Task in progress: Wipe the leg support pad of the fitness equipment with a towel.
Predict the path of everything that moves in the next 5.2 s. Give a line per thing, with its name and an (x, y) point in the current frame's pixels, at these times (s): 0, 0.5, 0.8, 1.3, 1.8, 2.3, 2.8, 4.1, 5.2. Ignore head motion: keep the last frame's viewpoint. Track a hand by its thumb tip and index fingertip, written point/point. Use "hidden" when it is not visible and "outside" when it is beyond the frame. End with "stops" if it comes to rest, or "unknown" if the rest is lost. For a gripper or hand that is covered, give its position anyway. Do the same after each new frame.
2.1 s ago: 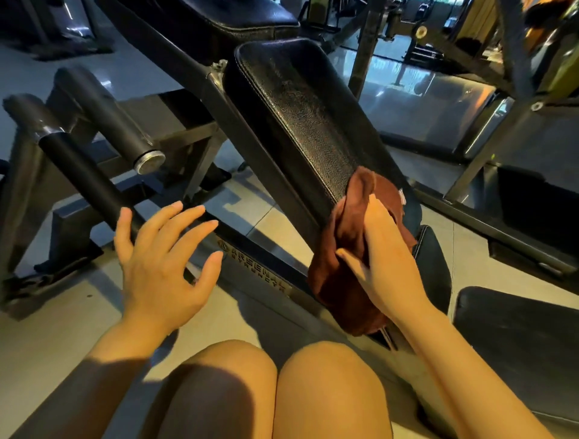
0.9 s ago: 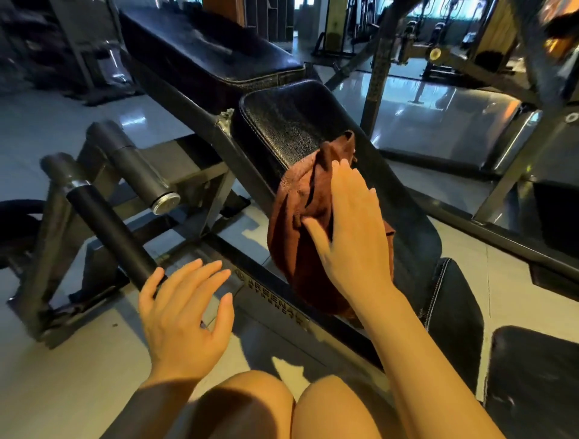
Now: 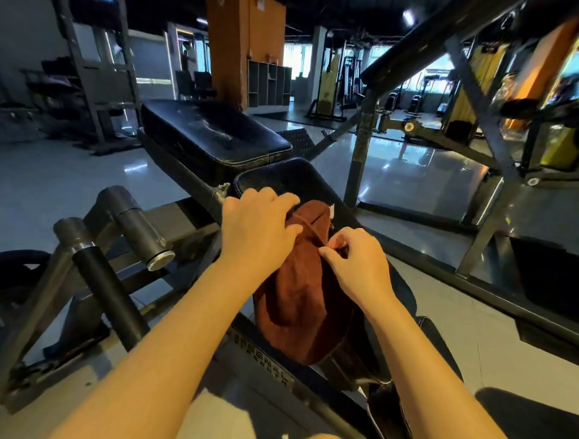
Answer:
brown towel: (303, 285) (303, 289) (302, 287) (346, 308) (375, 353) (363, 284) (358, 270) (336, 251) (321, 200)
left hand: (305, 216)/(296, 188) (301, 223)/(310, 219) (287, 218)/(307, 198) (292, 214)/(312, 196) (313, 226)/(333, 202) (307, 163)/(321, 141) (399, 198)/(421, 180) (238, 222)/(227, 192) (230, 224)/(228, 195)
right hand: (317, 245)/(323, 248) (324, 232)/(318, 231) (344, 230)/(339, 227) (413, 220)/(408, 212) (460, 253)/(456, 252) (423, 219)/(430, 222) (433, 264)/(443, 272) (267, 235)/(276, 197) (286, 160)/(301, 153)

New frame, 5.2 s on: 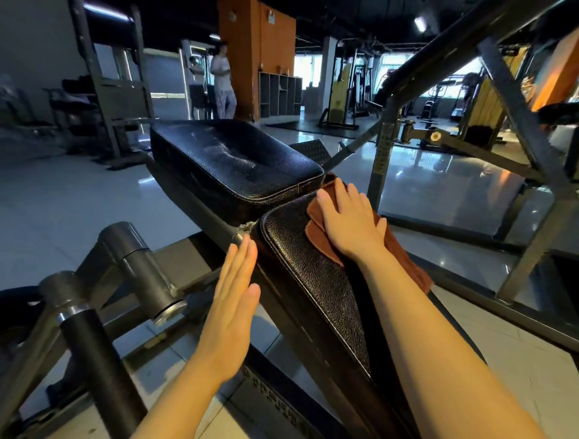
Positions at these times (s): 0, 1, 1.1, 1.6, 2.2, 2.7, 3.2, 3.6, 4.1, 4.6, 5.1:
brown towel: (362, 237) (387, 310) (389, 346) (375, 263) outside outside (323, 312) outside (334, 307) (433, 413) (355, 375)
left hand: (256, 281)/(252, 241) (243, 277)/(251, 240) (243, 278)/(251, 241) (253, 283)/(255, 243) (292, 337)/(285, 277) (234, 419)/(229, 361) (212, 409)/(210, 359) (214, 422)/(213, 369) (225, 432)/(221, 375) stops
right hand: (320, 190)/(334, 179) (363, 276)/(385, 247) (367, 313)/(389, 270) (338, 219)/(362, 208) (393, 397)/(435, 366) (371, 426)/(416, 355) (261, 272)/(308, 217) (376, 431)/(437, 370) (302, 238)/(334, 213) (436, 334)/(464, 336) (281, 329)/(327, 273)

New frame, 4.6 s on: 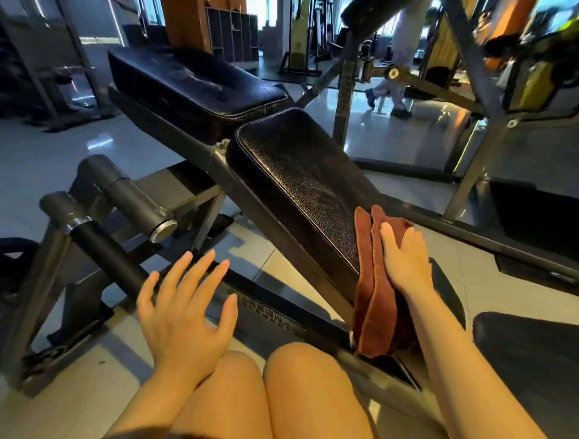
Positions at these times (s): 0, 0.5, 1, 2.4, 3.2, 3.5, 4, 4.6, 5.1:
brown towel: (382, 281) (322, 247) (359, 308) (424, 384) (436, 397) (395, 350) (407, 364) (409, 357) (318, 355)
left hand: (229, 291)/(220, 259) (228, 292)/(218, 263) (223, 290)/(215, 261) (369, 319)/(377, 277) (361, 322)/(369, 278) (358, 327)/(362, 283) (341, 333)/(349, 288) (403, 331)/(385, 297) (330, 251)/(343, 241)
right hand: (384, 222)/(406, 226) (263, 221)/(295, 173) (334, 287)/(368, 239) (418, 370)/(425, 364) (437, 385)/(457, 360) (395, 342)/(413, 319) (402, 350)/(431, 328) (418, 343)/(415, 313) (306, 292)/(330, 237)

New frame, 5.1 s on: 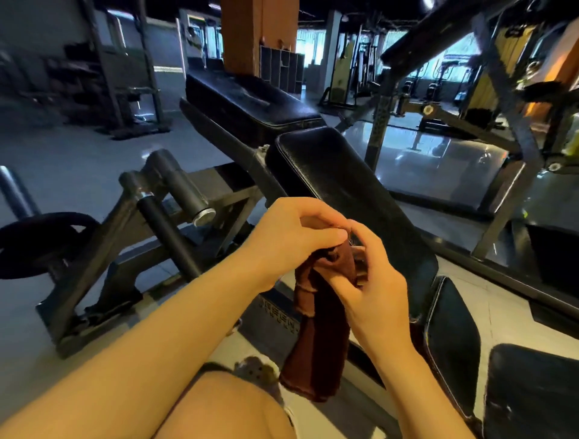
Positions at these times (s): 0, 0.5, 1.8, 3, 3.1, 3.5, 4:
brown towel: (321, 317) (236, 200) (251, 143) (231, 121) (234, 122) (243, 128) (240, 141)
left hand: (341, 232)/(353, 224) (231, 115)/(234, 106) (180, 110)/(178, 102) (180, 140)/(186, 119) stops
right hand: (317, 267)/(342, 219) (265, 215)/(249, 222) (241, 91)/(252, 85) (201, 75)/(203, 67) (217, 84)/(218, 78) (214, 79)/(220, 74) (224, 106)/(246, 104)

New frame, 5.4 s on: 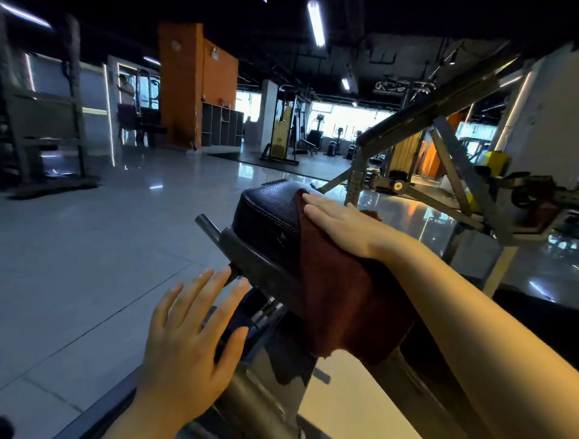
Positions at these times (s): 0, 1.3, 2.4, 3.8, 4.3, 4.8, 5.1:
brown towel: (348, 281) (347, 314) (271, 259) (371, 328) (276, 268) (377, 338) (286, 276)
left hand: (245, 319)/(241, 275) (234, 349)/(235, 305) (232, 352)/(236, 307) (232, 346)/(230, 301) stops
right hand: (305, 207)/(301, 192) (329, 282)/(343, 241) (234, 209)/(258, 180) (361, 310)/(359, 247) (247, 222)/(257, 192) (348, 298)/(349, 243) (250, 227)/(264, 198)

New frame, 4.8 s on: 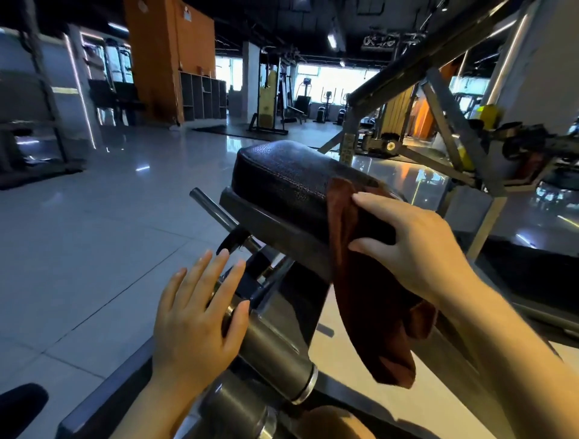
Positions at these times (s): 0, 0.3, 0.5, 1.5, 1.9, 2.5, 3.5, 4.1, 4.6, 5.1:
brown towel: (378, 276) (289, 229) (282, 222) (289, 221) (295, 159) (389, 264) (361, 286) (341, 232) (346, 228) (319, 237)
left hand: (244, 295)/(235, 259) (244, 291)/(236, 258) (228, 270)/(213, 232) (237, 254)/(231, 235) (232, 198)/(238, 190) (284, 291)/(285, 262) (229, 213)/(226, 198) (349, 167)/(333, 163) (392, 193)/(387, 180) (347, 208)/(330, 185)
right hand: (349, 244)/(348, 192) (250, 183)/(261, 154) (245, 175)/(256, 144) (238, 138)/(252, 146) outside (493, 136)/(496, 89) (508, 219)/(530, 200) (428, 268)/(435, 238) (475, 218)/(472, 206) (439, 236)/(419, 210)

